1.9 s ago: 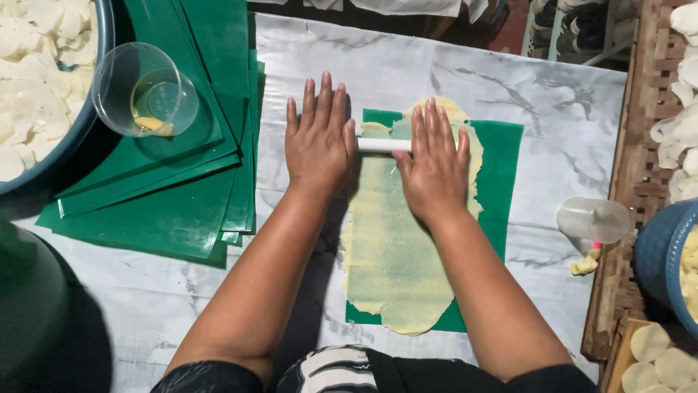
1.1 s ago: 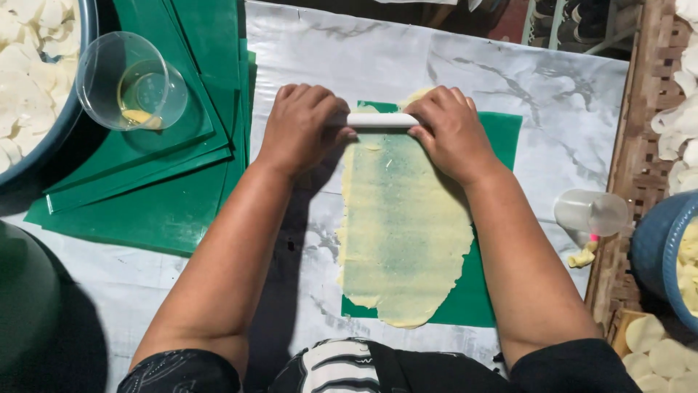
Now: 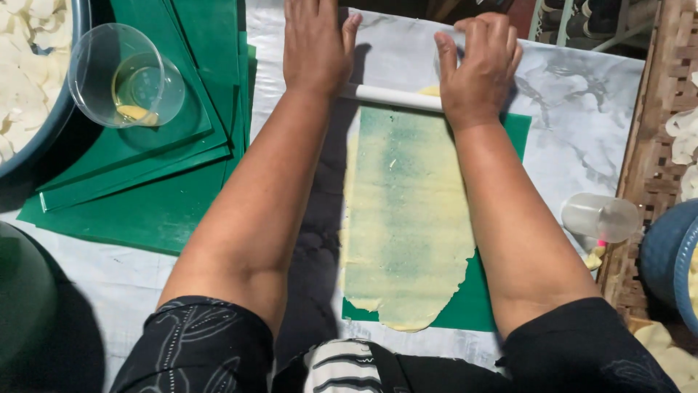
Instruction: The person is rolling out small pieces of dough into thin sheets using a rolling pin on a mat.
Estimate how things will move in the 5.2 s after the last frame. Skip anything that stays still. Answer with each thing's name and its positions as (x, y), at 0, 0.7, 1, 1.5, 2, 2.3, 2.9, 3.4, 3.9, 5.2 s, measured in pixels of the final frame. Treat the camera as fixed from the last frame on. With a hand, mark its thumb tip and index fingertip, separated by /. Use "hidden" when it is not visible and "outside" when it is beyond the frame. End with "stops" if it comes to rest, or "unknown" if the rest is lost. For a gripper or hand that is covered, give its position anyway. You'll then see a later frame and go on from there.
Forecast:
white rolling pin: (393, 97) (401, 243) (394, 254) (390, 287) (387, 306) (384, 321) (384, 323) (387, 299) (391, 343) (400, 346)
left hand: (358, 17)/outside (357, 244)/(366, 232) (364, 203)/(347, 164) (346, 249)/(327, 206) (346, 277)/(337, 237) (349, 302)/(339, 264) (345, 304)/(333, 265) (345, 260)/(333, 221) (350, 346)/(345, 318) (367, 355)/(370, 330)
right hand: (441, 32)/(457, 30) (445, 256)/(447, 239) (432, 222)/(445, 189) (435, 257)/(458, 222) (424, 288)/(437, 251) (418, 321)/(429, 285) (423, 321)/(441, 285) (424, 273)/(438, 238) (429, 363)/(434, 333) outside

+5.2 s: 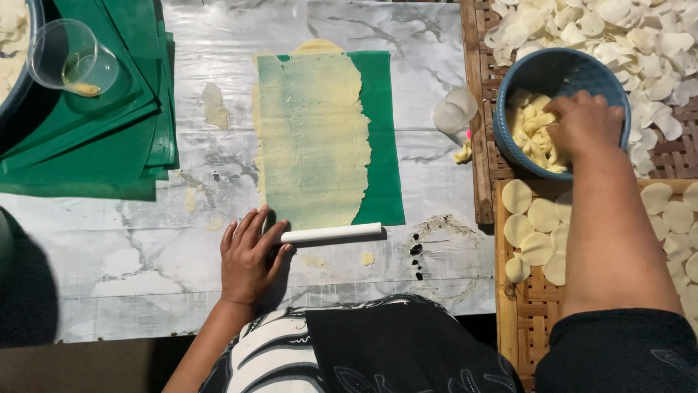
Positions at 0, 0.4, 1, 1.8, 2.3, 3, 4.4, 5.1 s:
white rolling pin: (314, 234) (315, 235) (312, 235) (358, 188) (364, 176) (361, 188) (365, 178) (359, 172)
small strip of yellow dough: hidden (575, 87) (376, 163) (372, 144) stops
left hand: (286, 245)/(284, 221) (287, 244)/(285, 226) (286, 248)/(285, 230) (342, 194)/(342, 177) (340, 164)/(333, 141) (341, 191)/(337, 159) (336, 175)/(326, 149) (327, 153)/(312, 128)
right hand: (549, 127)/(548, 107) (575, 107)/(589, 102) (371, 171)/(386, 174) (374, 196)/(390, 186) (384, 157)/(394, 127) (383, 199)/(390, 171) (386, 180)/(397, 151) (381, 157)/(396, 129)

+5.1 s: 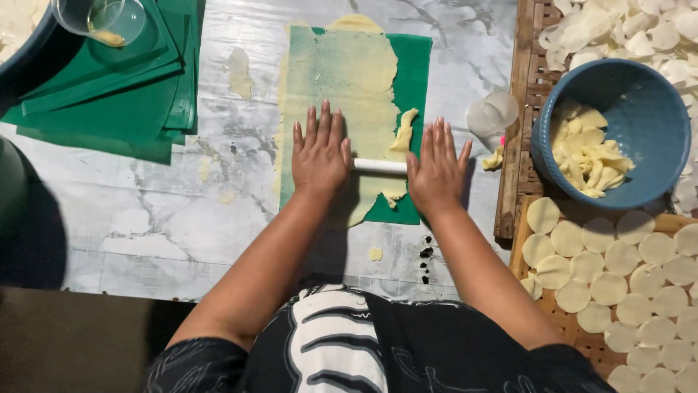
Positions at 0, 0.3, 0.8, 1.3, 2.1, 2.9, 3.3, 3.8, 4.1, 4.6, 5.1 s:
white rolling pin: (381, 166) (380, 151) (380, 156) (388, 131) (383, 133) (381, 163) (379, 171) (378, 182) (381, 198) (422, 162) (415, 169)
left hand: (350, 142)/(339, 112) (348, 109)/(336, 79) (356, 113)/(340, 85) (361, 90)/(346, 62) (355, 107)/(344, 76) (350, 137)/(342, 103) (345, 156)/(341, 120) (346, 159)/(340, 127) (348, 192)/(341, 159) (394, 212)/(391, 209) (344, 177)/(352, 147)
right hand: (405, 154)/(427, 126) (411, 123)/(431, 107) (403, 149)/(423, 158) (416, 110)/(424, 90) (404, 124)/(428, 90) (407, 155)/(427, 125) (405, 174)/(424, 143) (404, 174)/(417, 142) (412, 208)/(412, 191) (454, 202)/(460, 192) (455, 204)/(458, 193)

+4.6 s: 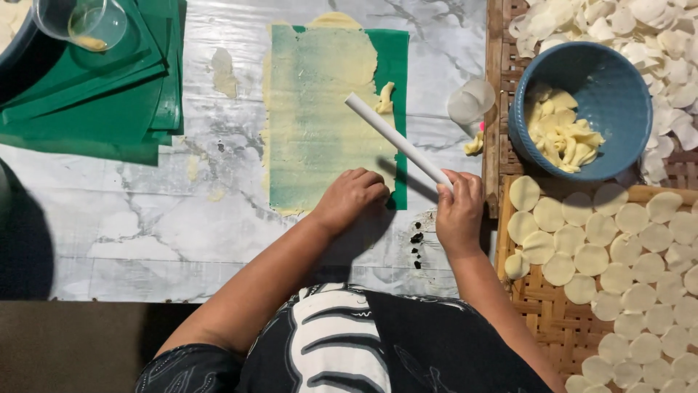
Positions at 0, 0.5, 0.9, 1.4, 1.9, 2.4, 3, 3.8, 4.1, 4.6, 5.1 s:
white rolling pin: (406, 147) (400, 156) (370, 182) (366, 175) (364, 167) (366, 176) (364, 204) (362, 151) (361, 122) (357, 119) (363, 107)
left hand: (383, 199)/(380, 196) (331, 168)/(337, 137) (337, 167)/(324, 137) (334, 156)/(318, 127) (329, 142)/(316, 110) (330, 139)/(312, 107) (331, 201)/(316, 170) (342, 128)/(324, 102) (335, 72)/(312, 44) (361, 131)/(350, 103) (360, 116)/(355, 84)
right hand: (440, 184)/(444, 175) (441, 186)/(443, 175) (401, 191)/(400, 168) (389, 164)/(402, 136) (387, 148)/(401, 119) (393, 144)/(404, 119) (392, 209)/(395, 180) (381, 141)/(397, 107) (381, 75)/(389, 44) (373, 93)/(375, 88) (388, 96)/(395, 73)

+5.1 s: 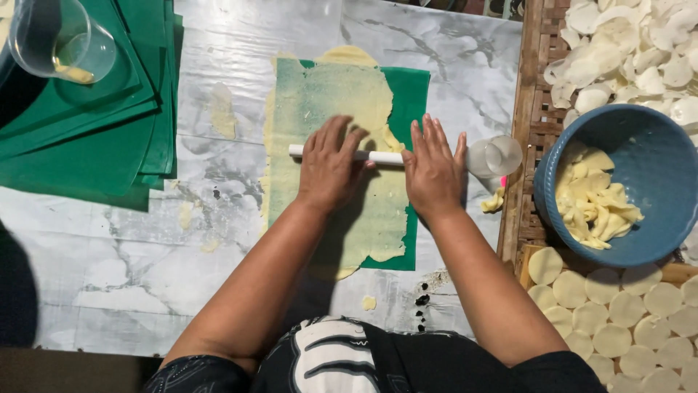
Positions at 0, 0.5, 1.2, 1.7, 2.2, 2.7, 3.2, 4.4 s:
white rolling pin: (374, 157) (371, 160) (372, 151) (377, 146) (383, 128) (382, 122) (376, 158) (374, 99)
left hand: (370, 165)/(366, 133) (366, 149)/(357, 114) (381, 141)/(381, 104) (384, 141)/(383, 101) (362, 108)/(350, 71) (358, 88)/(348, 55) (354, 161)/(345, 126) (341, 24)/outside
right hand: (403, 150)/(412, 123) (398, 162)/(417, 128) (391, 136)/(392, 131) (410, 155)/(404, 136) (403, 121)/(418, 90) (398, 101)/(426, 70) (391, 183)/(420, 145) (398, 66)/(418, 32)

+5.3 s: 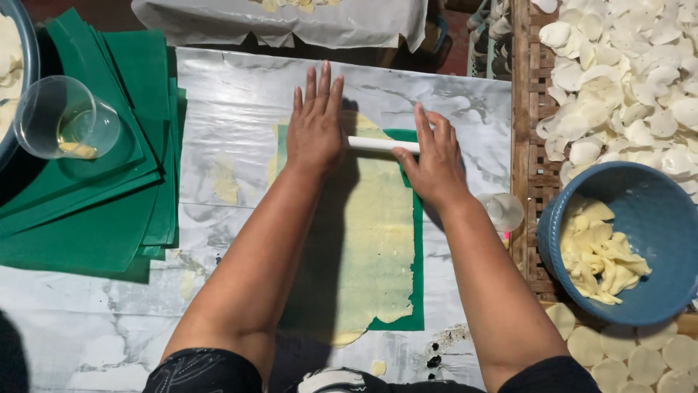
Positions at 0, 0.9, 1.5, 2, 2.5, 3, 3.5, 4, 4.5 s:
white rolling pin: (378, 145) (376, 159) (376, 153) (372, 142) (375, 169) (373, 187) (375, 216) (370, 248) (370, 252)
left hand: (341, 121)/(340, 77) (350, 153)/(336, 122) (349, 135)/(336, 105) (342, 112)/(330, 83) (342, 166)/(332, 137) (341, 153)/(329, 112) (336, 172)/(318, 139) (337, 233)/(331, 195) (337, 243)/(326, 208)
right hand: (394, 152)/(419, 108) (395, 177)/(414, 142) (389, 163)/(415, 127) (389, 133)/(411, 102) (401, 183)/(411, 157) (402, 165)/(420, 132) (412, 174)/(425, 148) (392, 248)/(413, 211) (388, 260)/(413, 223)

